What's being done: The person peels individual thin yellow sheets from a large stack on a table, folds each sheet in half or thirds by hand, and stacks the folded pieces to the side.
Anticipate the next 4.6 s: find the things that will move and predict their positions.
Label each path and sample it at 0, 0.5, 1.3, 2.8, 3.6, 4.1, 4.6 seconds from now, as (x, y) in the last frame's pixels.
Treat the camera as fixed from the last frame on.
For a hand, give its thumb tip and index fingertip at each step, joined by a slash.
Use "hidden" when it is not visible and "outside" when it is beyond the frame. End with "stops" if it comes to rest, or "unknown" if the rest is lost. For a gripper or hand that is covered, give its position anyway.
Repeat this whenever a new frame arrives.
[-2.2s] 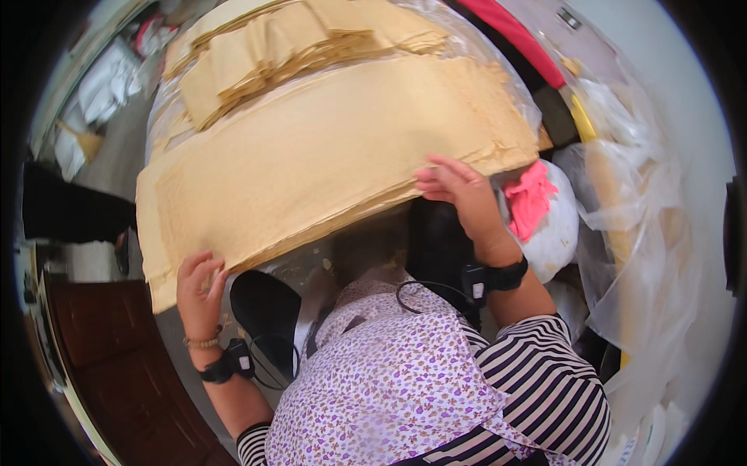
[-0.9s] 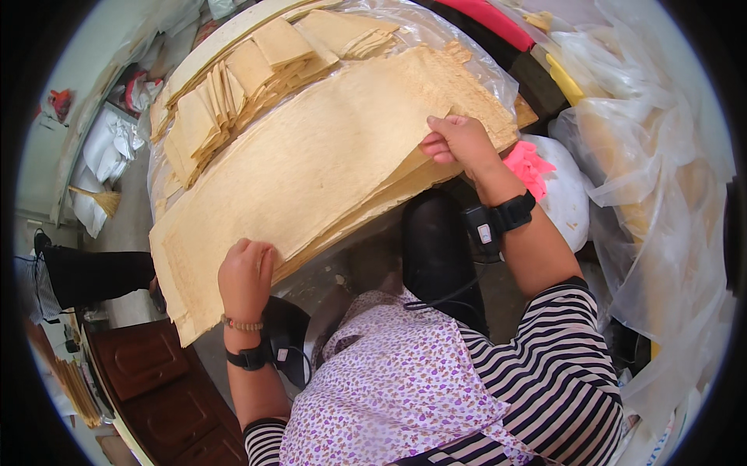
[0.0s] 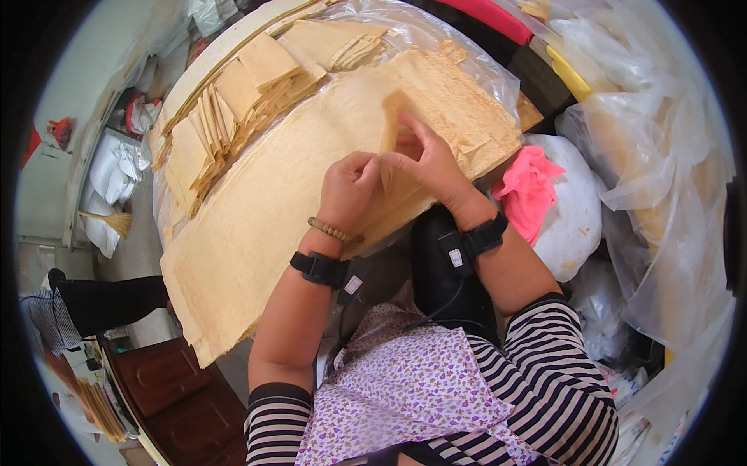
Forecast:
thin yellow sheet: (298, 186) (299, 182) (292, 185) (299, 182) (285, 186) stops
left hand: (379, 159)/(382, 161) (386, 162)/(383, 166) (342, 130)/(349, 142) (390, 133)/(389, 136) (338, 150)/(340, 151) (377, 170)/(382, 150) (370, 169)/(361, 158)
right hand: (386, 152)/(399, 117) (399, 149)/(400, 116) (428, 117)/(429, 133) (406, 136)/(407, 138) (416, 127)/(422, 127) (385, 107)/(384, 96) (368, 98)/(366, 93)

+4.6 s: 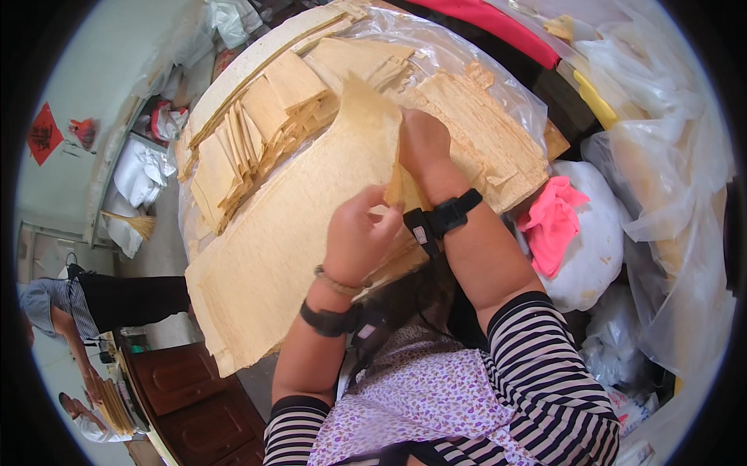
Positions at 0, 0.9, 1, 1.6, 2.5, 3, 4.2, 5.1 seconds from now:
thin yellow sheet: (309, 210) (294, 209) (289, 207) (291, 210) (305, 230) (291, 250) (204, 291) (260, 273)
left hand: (400, 201)/(391, 188) (372, 179)/(364, 182) (362, 179)/(353, 181) (359, 151)/(351, 164) (225, 225)/(238, 219) (202, 244)/(214, 239) (107, 254)/(111, 232) (371, 279)/(337, 250)
right hand: (398, 124)/(395, 119) (379, 114)/(378, 110) (383, 112)/(384, 113) (360, 117)/(358, 109) (390, 124)/(400, 118) (350, 164)/(342, 137) (292, 327)/(278, 277) (248, 219)/(274, 231)

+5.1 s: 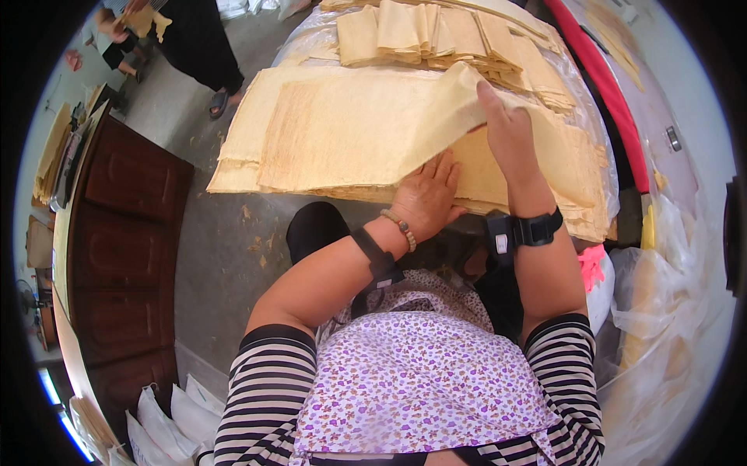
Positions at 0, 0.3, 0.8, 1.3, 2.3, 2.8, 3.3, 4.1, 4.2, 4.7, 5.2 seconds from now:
thin yellow sheet: (420, 122) (412, 102) (415, 34) (425, 82) (434, 143) (470, 151) (490, 151) (462, 154) (474, 153) (471, 144) (477, 140)
left hand: (463, 209)/(459, 167) (466, 210)/(457, 164) (398, 130)/(395, 121) (314, 130)/(344, 128) (289, 75)/(293, 70) (516, 203)/(528, 187) (416, 170)/(416, 137) (379, 239)/(403, 189) (374, 221)/(394, 175) (414, 136)/(399, 143) (436, 163)/(451, 137)
right hand: (484, 83)/(470, 108) (474, 29)/(450, 48) outside (521, 96)/(498, 98) (523, 206)/(513, 196) (536, 208)/(513, 189) (566, 155)/(557, 155) (492, 223)/(480, 212) (506, 217)/(495, 206) (511, 168)/(513, 172) (486, 197)/(488, 167)

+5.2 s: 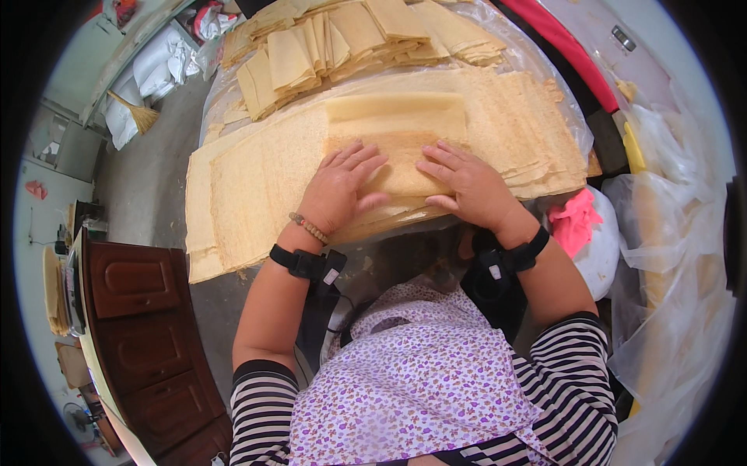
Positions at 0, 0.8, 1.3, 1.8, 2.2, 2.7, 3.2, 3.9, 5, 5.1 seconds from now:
thin yellow sheet: (399, 142) (396, 152) (396, 153) (342, 22) (292, 56) stops
thin yellow sheet: (292, 151) (292, 151) (292, 151) (292, 151) (292, 151) (292, 151) (444, 139) (447, 134) (323, 145) (324, 150)
left hand: (370, 182)/(374, 150) (336, 155)/(323, 155) (381, 186)/(381, 149) (318, 41)/(315, 48) (365, 153)/(367, 142) (374, 190)/(378, 178) (495, 166)/(489, 160) (496, 145)/(490, 145) (285, 178)/(291, 171) (286, 182)/(291, 176)
right hand: (435, 194)/(425, 163) (447, 125)/(459, 130) (417, 167)/(424, 132) (469, 137)/(470, 124) (478, 162)/(473, 149) (539, 174)/(526, 166) (535, 171)/(519, 163) (521, 175)/(512, 168) (433, 158)/(439, 129) (432, 158)/(439, 130)

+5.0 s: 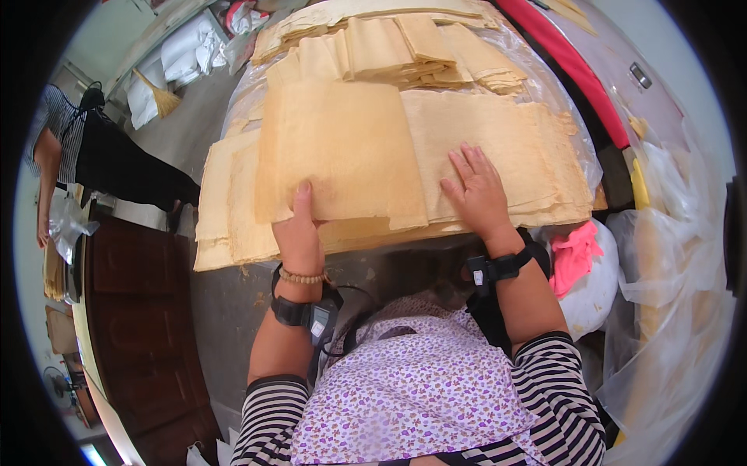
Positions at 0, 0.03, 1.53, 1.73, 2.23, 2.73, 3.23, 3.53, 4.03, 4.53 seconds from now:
thin yellow sheet: (344, 154) (344, 160) (276, 198) (274, 199) (266, 210) (269, 208) (270, 210) (269, 212) (262, 214) (254, 212)
left hand: (306, 180)/(311, 175) (306, 185)/(311, 180) (277, 214)/(281, 206) (293, 213)/(300, 213) (313, 216)/(320, 218) (310, 210)/(321, 206) (307, 225)/(322, 219) (344, 234)/(350, 229) (356, 216)/(353, 207) (352, 227)/(346, 224)
right hand: (447, 179)/(456, 152) (447, 179)/(455, 152) (336, 247)/(323, 206) (336, 243)/(326, 202) (344, 215)/(346, 211) (345, 197)/(351, 191) (376, 157)/(379, 158) (370, 172)/(369, 177) (355, 182)/(364, 192) (377, 160)/(381, 168)

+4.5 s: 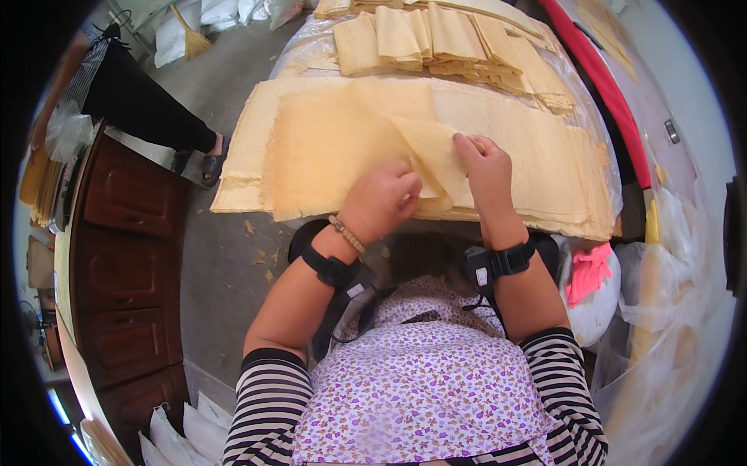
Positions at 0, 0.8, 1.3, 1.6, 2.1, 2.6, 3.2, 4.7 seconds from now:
thin yellow sheet: (356, 142) (361, 129) (343, 144) (342, 135) (341, 132) (338, 144) (344, 141) (369, 147)
left hand: (412, 195)/(409, 190) (408, 164)/(407, 144) (415, 154)/(406, 142) (411, 152)/(409, 137) (404, 142)/(400, 138) (398, 151)/(394, 137) (397, 152)/(399, 130) (440, 202)/(423, 177)
right hand: (454, 137)/(452, 146) (495, 138)/(487, 140) (386, 120)/(403, 112) (409, 115)/(417, 109) (415, 97)/(420, 100) (401, 102)/(406, 102) (410, 88)/(418, 87) (449, 174)/(455, 182)

